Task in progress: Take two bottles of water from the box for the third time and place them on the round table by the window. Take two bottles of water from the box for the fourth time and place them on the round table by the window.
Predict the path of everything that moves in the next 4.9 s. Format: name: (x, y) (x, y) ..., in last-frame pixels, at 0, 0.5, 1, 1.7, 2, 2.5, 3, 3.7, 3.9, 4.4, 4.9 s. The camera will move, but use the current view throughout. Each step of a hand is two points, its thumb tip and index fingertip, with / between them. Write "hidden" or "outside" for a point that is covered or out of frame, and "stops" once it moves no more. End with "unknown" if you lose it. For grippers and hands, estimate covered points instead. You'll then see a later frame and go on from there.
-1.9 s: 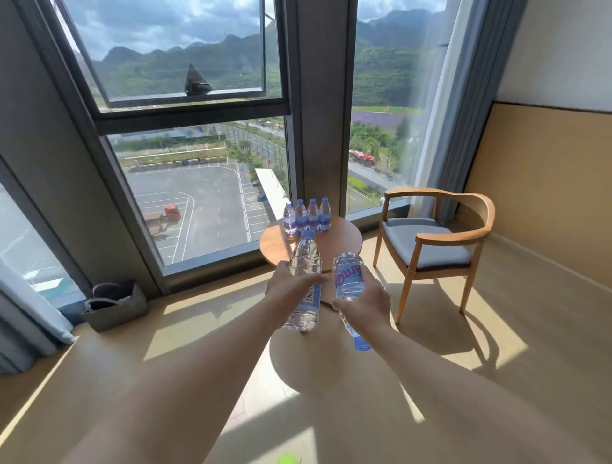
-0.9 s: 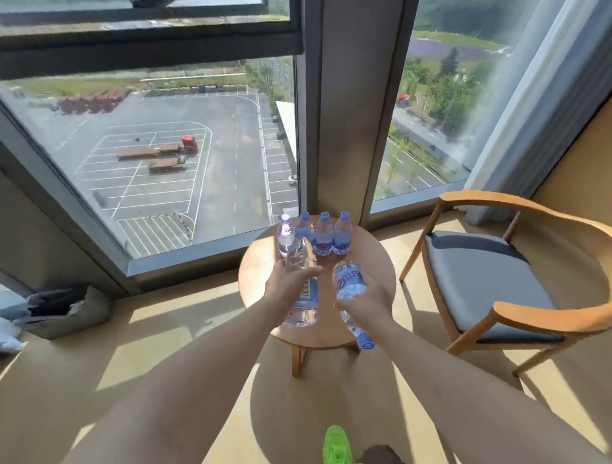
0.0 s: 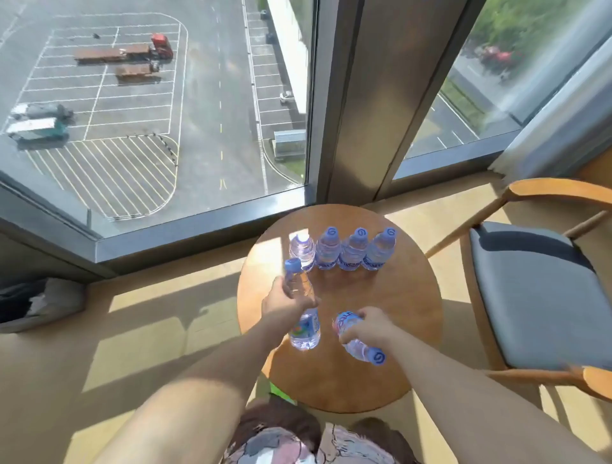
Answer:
clear water bottle with blue cap: (301, 306) (296, 289) (310, 277) (314, 275) (311, 269) (320, 261) (320, 273) hidden hidden hidden hidden
clear water bottle with blue cap: (358, 338) (342, 317) (337, 306) (342, 294) (339, 277) (336, 265) (346, 265) hidden hidden hidden hidden
left hand: (317, 297)/(298, 287) (309, 301)/(290, 282) (318, 273)/(308, 263) (316, 262)/(305, 262) (319, 256)/(307, 257) (331, 258)/(319, 255) (312, 220)/(292, 214) outside unknown
right hand: (339, 342)/(353, 320) (326, 328)/(337, 308) (335, 308)/(341, 283) (339, 291)/(349, 275) (337, 278)/(342, 266) (339, 265)/(338, 250) (340, 240)/(332, 225) outside unknown

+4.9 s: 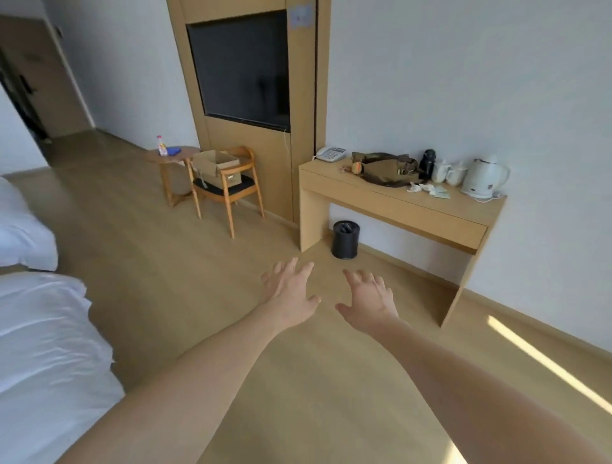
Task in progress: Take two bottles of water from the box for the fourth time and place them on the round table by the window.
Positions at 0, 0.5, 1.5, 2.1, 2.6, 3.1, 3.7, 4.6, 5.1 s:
clear water bottle with blue cap: hidden hidden hidden hidden hidden hidden (208, 158) (212, 179) (213, 180)
left hand: (321, 294)/(309, 260) (243, 224)/(230, 206) (190, 168)/(185, 158) (191, 149)/(187, 143) (186, 141)/(185, 136) (194, 144)/(195, 141) (206, 152)/(208, 152) (209, 173)/(216, 172) (209, 175)/(216, 172)
right hand: (336, 304)/(345, 268) (258, 227)/(259, 206) (200, 174)/(202, 165) (198, 152)/(201, 146) (191, 147)/(196, 143) (199, 149)/(205, 147) (210, 157)/(215, 159) (208, 177)/(216, 180) (209, 177)/(215, 181)

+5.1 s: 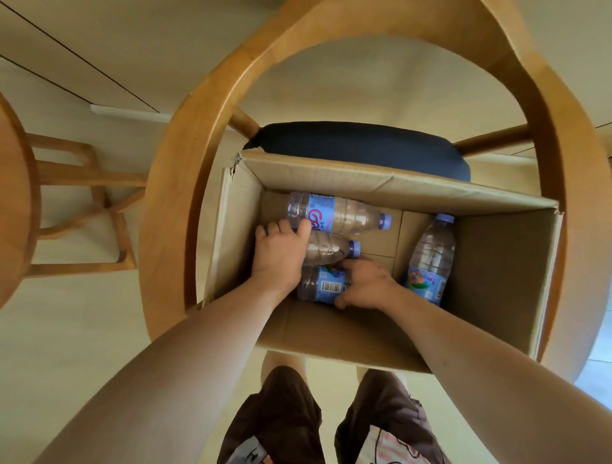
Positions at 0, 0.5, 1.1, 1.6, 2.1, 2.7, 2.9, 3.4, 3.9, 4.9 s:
clear water bottle with blue cap: (312, 248) (312, 253) (443, 141) hidden hidden hidden hidden hidden hidden hidden
clear water bottle with blue cap: (338, 285) (358, 295) (525, 297) hidden hidden hidden hidden hidden hidden hidden
left hand: (290, 263)/(298, 226) (310, 279)/(299, 242) (465, 237)/(416, 146) unknown
right hand: (334, 304)/(333, 268) (356, 321)/(350, 276) (521, 340)/(461, 269) unknown

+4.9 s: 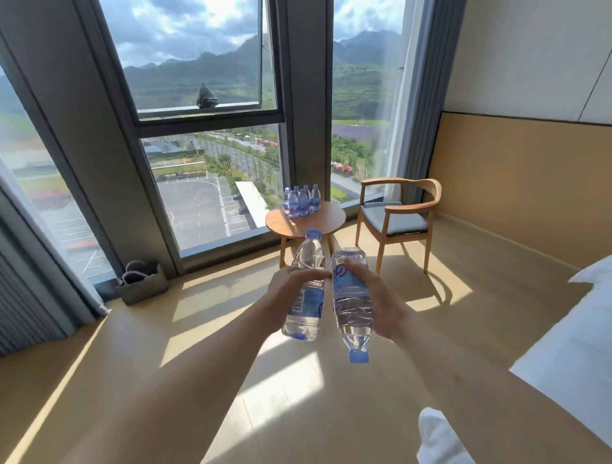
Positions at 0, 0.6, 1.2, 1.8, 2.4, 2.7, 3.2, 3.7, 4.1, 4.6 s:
clear water bottle with blue cap: (306, 287) (297, 206) (296, 175) (290, 171) (302, 181) (302, 188) (302, 194) (302, 192) (301, 185) (302, 182)
clear water bottle with blue cap: (353, 302) (323, 219) (316, 189) (306, 179) (316, 191) (316, 194) (312, 192) (311, 192) (310, 186) (311, 179)
left hand: (330, 274)/(324, 274) (310, 209)/(306, 213) (305, 176)/(302, 187) (298, 175)/(295, 182) (307, 188)/(305, 189) (306, 197)/(303, 195) (303, 202)/(303, 200) (298, 201)/(301, 199) (302, 194)/(302, 192) (297, 165)/(293, 162)
right hand: (339, 264)/(330, 282) (315, 205)/(311, 221) (311, 181)/(311, 195) (303, 175)/(304, 184) (311, 193)/(314, 198) (311, 195)/(318, 200) (309, 193)/(313, 196) (308, 189)/(316, 196) (310, 189)/(315, 188) (301, 166)/(304, 166)

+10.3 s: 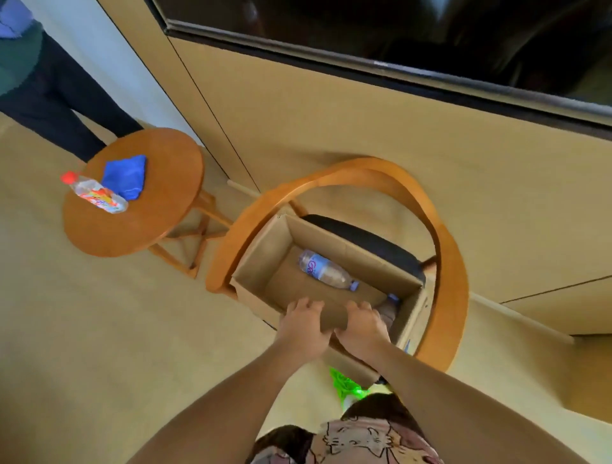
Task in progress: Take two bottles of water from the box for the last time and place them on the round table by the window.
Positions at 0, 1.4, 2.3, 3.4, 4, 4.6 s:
clear water bottle with blue cap: (327, 271) (323, 278) (393, 260) hidden hidden hidden
clear water bottle with blue cap: (384, 313) (364, 320) (433, 318) hidden hidden hidden
left hand: (330, 327)/(321, 299) (313, 287)/(331, 272) (398, 275)/(408, 266) unknown
right hand: (334, 328)/(345, 312) (349, 310)/(374, 320) (416, 297)/(448, 314) unknown

